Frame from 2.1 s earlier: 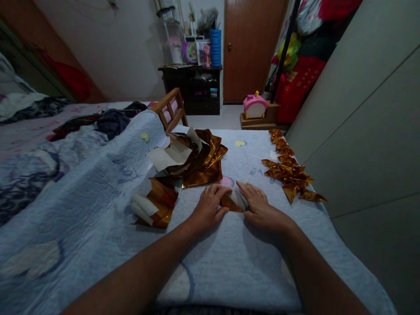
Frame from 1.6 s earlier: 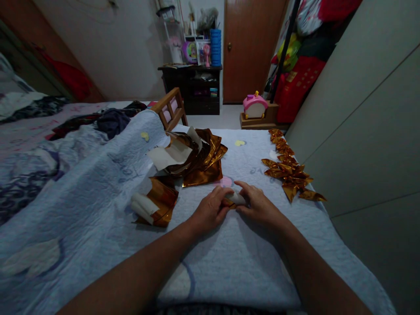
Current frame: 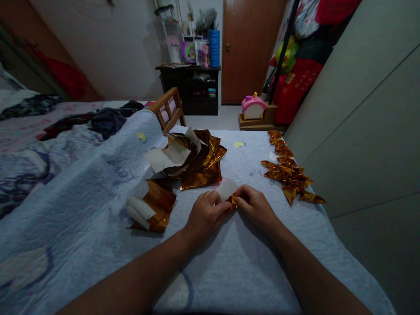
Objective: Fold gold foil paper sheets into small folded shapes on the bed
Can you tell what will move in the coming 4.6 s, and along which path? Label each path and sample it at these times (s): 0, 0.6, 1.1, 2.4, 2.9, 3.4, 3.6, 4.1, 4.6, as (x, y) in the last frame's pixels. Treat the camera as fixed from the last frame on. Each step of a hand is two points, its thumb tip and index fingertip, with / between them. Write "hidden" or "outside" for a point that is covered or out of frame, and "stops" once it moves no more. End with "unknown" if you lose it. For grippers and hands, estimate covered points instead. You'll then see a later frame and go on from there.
left hand: (229, 208)/(232, 206) (231, 211)/(234, 210) (230, 213)/(231, 214) (223, 212)/(221, 209) (223, 210)/(223, 212) (223, 206)/(220, 209) stops
right hand: (237, 199)/(236, 199) (236, 200)/(233, 200) (235, 202)/(230, 205) (229, 210)/(227, 211) (229, 207)/(227, 211) (227, 203)/(228, 208) stops

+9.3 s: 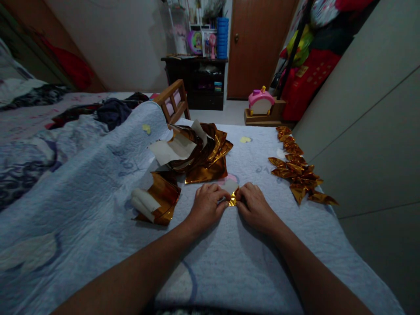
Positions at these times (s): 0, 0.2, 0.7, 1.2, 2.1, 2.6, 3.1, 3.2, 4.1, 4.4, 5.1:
left hand: (228, 202)/(231, 200) (229, 202)/(231, 200) (229, 203)/(231, 200) (227, 203)/(230, 199) (227, 203)/(231, 200) (228, 206)/(230, 201) (228, 204)/(228, 202) (228, 204)/(228, 202) (232, 201)/(230, 179) (234, 203)/(231, 183) (237, 201)/(229, 185)
right hand: (238, 200)/(237, 203) (237, 200)/(235, 200) (238, 198)/(235, 200) (232, 201)/(235, 199) (243, 199)/(233, 195) (240, 196)/(240, 192) (238, 192)/(239, 191) (238, 194)/(238, 191) (235, 198)/(233, 199) stops

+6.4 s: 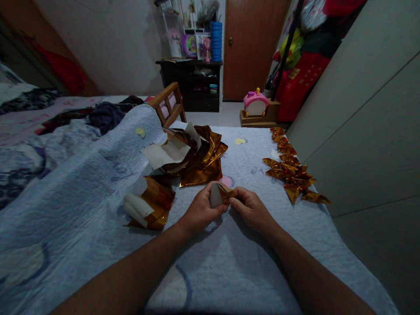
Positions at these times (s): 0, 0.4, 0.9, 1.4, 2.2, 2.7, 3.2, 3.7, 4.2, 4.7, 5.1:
small gold foil sheet with white backing: (220, 195) (220, 195) (222, 196) (225, 199) (224, 207) (226, 202) (230, 201) (228, 200) stops
left hand: (232, 206)/(226, 190) (231, 206)/(226, 189) (233, 210)/(226, 192) (232, 215)/(232, 195) (221, 190)/(220, 199) (222, 194)/(219, 190) (223, 199)/(229, 199) (220, 198)/(226, 198) (220, 200)/(225, 200) (215, 208)/(229, 201) (211, 210)/(229, 200)
right hand: (229, 201)/(230, 204) (228, 202)/(226, 202) (229, 200)/(231, 208) (230, 197)/(232, 205) (232, 202)/(230, 207) (233, 195)/(234, 197) (240, 193)/(236, 194) (238, 193)/(234, 193) (235, 199)/(230, 198) (233, 209)/(228, 198) (237, 210)/(228, 199)

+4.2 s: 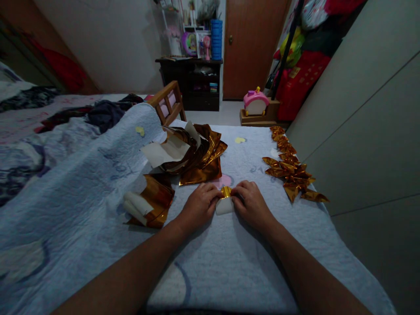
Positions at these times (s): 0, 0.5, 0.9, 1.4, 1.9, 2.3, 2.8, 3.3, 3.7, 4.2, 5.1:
left hand: (219, 198)/(224, 198) (214, 207)/(228, 199) (211, 208)/(228, 199) (213, 206)/(228, 199) (217, 204)/(227, 199) (212, 207)/(227, 198) (213, 206)/(227, 198) (214, 206)/(226, 198) (214, 206)/(226, 199) (214, 205)/(223, 203) (220, 201)/(225, 197)
right hand: (234, 197)/(229, 197) (232, 207)/(228, 197) (236, 209)/(227, 197) (236, 207)/(228, 197) (238, 210)/(228, 197) (236, 210)/(228, 197) (237, 212)/(228, 197) (235, 205)/(228, 197) (233, 202)/(229, 198) (227, 208)/(230, 203) (226, 201)/(223, 204)

